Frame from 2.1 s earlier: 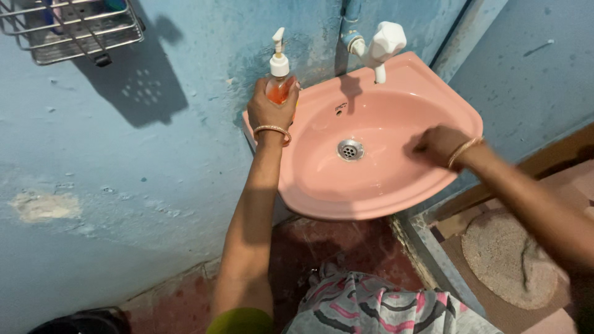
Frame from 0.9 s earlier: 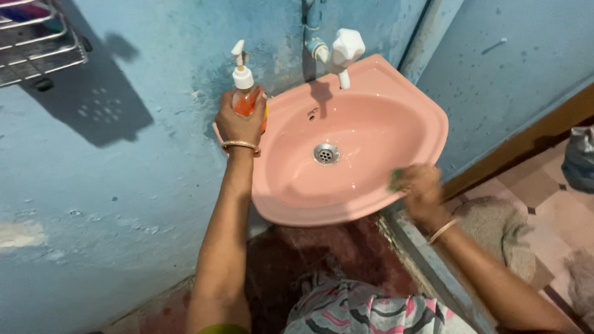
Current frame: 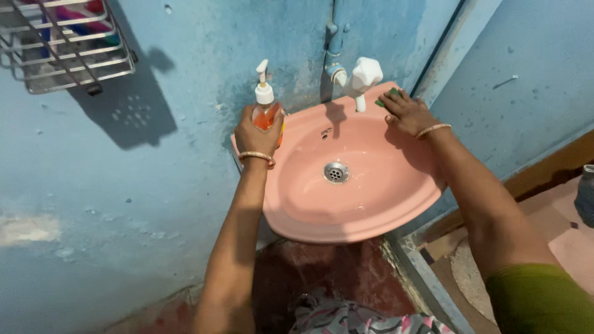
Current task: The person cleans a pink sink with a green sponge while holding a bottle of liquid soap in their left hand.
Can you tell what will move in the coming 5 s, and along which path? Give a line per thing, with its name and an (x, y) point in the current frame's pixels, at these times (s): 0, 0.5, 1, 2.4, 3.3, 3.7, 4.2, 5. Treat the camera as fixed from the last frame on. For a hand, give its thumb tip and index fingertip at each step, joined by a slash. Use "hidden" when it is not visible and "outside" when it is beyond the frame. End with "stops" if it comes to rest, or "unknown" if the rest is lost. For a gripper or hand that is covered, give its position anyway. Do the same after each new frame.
green sponge: (387, 97) (408, 112) (424, 132) hidden (419, 130) (392, 99) (389, 160) (425, 145)
right hand: (388, 116)/(383, 99) (396, 143)/(400, 115) (413, 158)/(421, 128) (356, 124)/(354, 100) (412, 147)/(418, 121) (379, 121)/(386, 99) (404, 159)/(395, 129) (414, 176)/(410, 153)

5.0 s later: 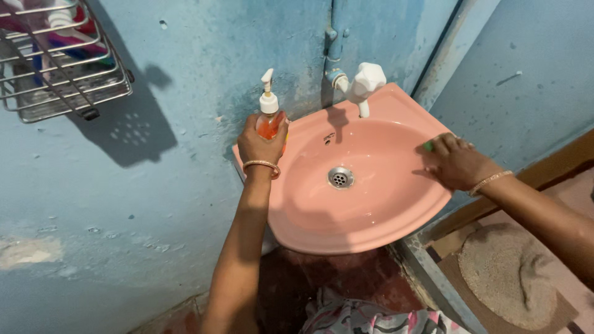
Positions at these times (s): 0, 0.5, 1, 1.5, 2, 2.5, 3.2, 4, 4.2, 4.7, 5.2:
orange liquid soap pump bottle: (270, 122) (266, 122) (269, 118) (269, 121) (249, 124) (246, 117) (252, 128) (266, 126) (265, 126) (265, 128) (263, 122)
green sponge: (431, 147) (412, 117) (441, 144) (436, 147) (287, 145) (288, 164) (285, 222) (414, 220) (391, 228) (426, 209) (300, 231)
left hand: (286, 121)/(267, 117) (283, 118)/(264, 114) (285, 118)/(266, 115) (284, 122)/(267, 117) (268, 117)/(238, 112) (266, 121)/(240, 107) (271, 133)/(252, 118) (286, 138)/(264, 120) (283, 137)/(265, 127) (286, 138)/(257, 120) (284, 132)/(256, 118)
right hand: (420, 179)/(415, 155) (403, 137)/(400, 117) (446, 146)/(442, 142) (425, 161)/(437, 135) (280, 167)/(288, 137) (258, 187)/(255, 156) (295, 256)/(278, 221) (404, 220)/(401, 221) (372, 232)/(375, 225) (410, 215)/(407, 212) (305, 239)/(312, 235)

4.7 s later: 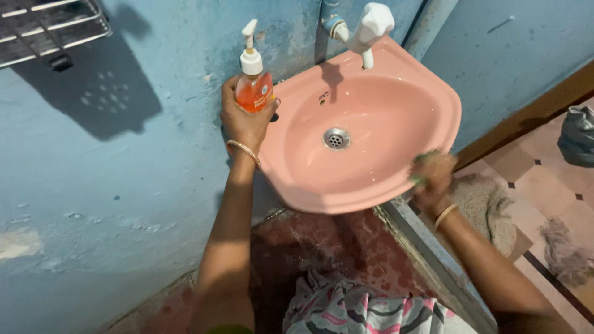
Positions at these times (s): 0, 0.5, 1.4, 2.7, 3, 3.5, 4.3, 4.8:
orange liquid soap pump bottle: (253, 87) (251, 80) (243, 75) (248, 81) (243, 85) (236, 83) (252, 84) (249, 85)
green sponge: (422, 167) (298, 196) (425, 159) (342, 201) (273, 189) (266, 184) (294, 179) (306, 172)
left hand: (278, 98)/(243, 79) (274, 92)/(243, 76) (268, 91)/(242, 69) (269, 89)/(246, 75) (264, 93)/(240, 80) (255, 90)/(230, 77) (274, 93)/(250, 79) (271, 96)/(242, 78)
right hand: (407, 174)/(402, 172) (304, 204)/(311, 200) (406, 166)/(440, 149) (354, 222)/(329, 219) (287, 225)/(269, 207) (301, 214)/(269, 187) (327, 195)/(301, 177) (332, 177)/(322, 153)

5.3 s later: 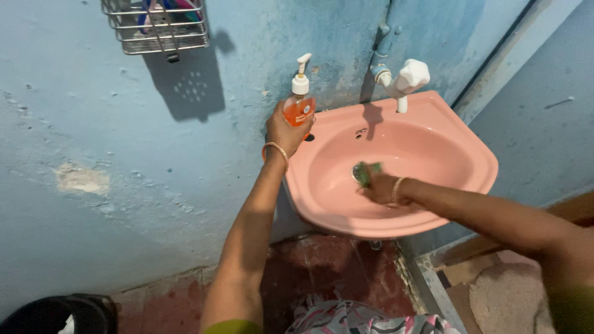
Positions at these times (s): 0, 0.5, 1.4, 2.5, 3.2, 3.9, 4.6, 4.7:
green sponge: (368, 173) (384, 112) (426, 102) (431, 228) (390, 238) (389, 240) (347, 212) (307, 196)
right hand: (359, 190)/(360, 161) (358, 136)/(375, 106) (429, 109)/(423, 97) (445, 205)/(435, 212) (406, 215)/(393, 214) (400, 229)/(390, 220) (340, 229)/(334, 204) (307, 237)/(303, 195)

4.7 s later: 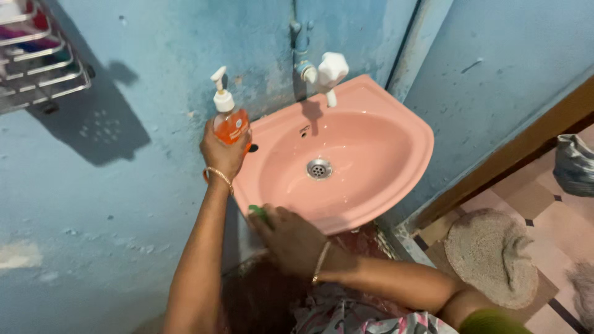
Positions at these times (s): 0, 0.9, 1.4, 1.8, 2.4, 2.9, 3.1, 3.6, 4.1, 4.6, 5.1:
green sponge: (259, 213) (321, 137) (347, 106) (298, 138) (311, 148) (290, 176) (320, 148) (275, 199) (346, 102) (250, 146) (365, 103)
left hand: (250, 129)/(227, 119) (258, 127)/(233, 114) (258, 127)/(233, 111) (256, 125)/(232, 111) (254, 127)/(230, 113) (256, 125)/(232, 113) (255, 125)/(232, 112) (253, 122)/(228, 108) (253, 123)/(230, 111) (252, 120)/(227, 104) (252, 128)/(231, 112)
right hand: (268, 255)/(254, 214) (322, 134)/(328, 112) (344, 135)/(336, 105) (314, 150)/(296, 138) (331, 158)/(310, 146) (311, 184)/(297, 174) (325, 172)/(309, 157) (298, 213)/(279, 196) (317, 133)/(324, 107) (253, 186)/(235, 160) (348, 119)/(355, 84)

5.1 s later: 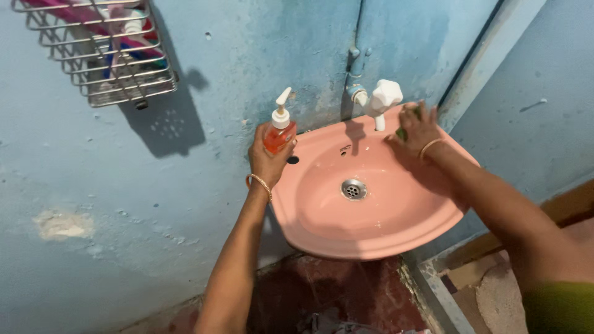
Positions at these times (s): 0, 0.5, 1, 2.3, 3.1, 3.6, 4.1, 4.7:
green sponge: (406, 128) (451, 178) (308, 234) (413, 237) (404, 231) (392, 229) (452, 206) (384, 230)
right hand: (385, 142)/(397, 108) (439, 186)/(450, 159) (320, 245)/(319, 228) (422, 235)/(409, 226) (407, 233)/(400, 226) (392, 231)/(386, 229) (458, 200)/(445, 202) (379, 238)/(376, 224)

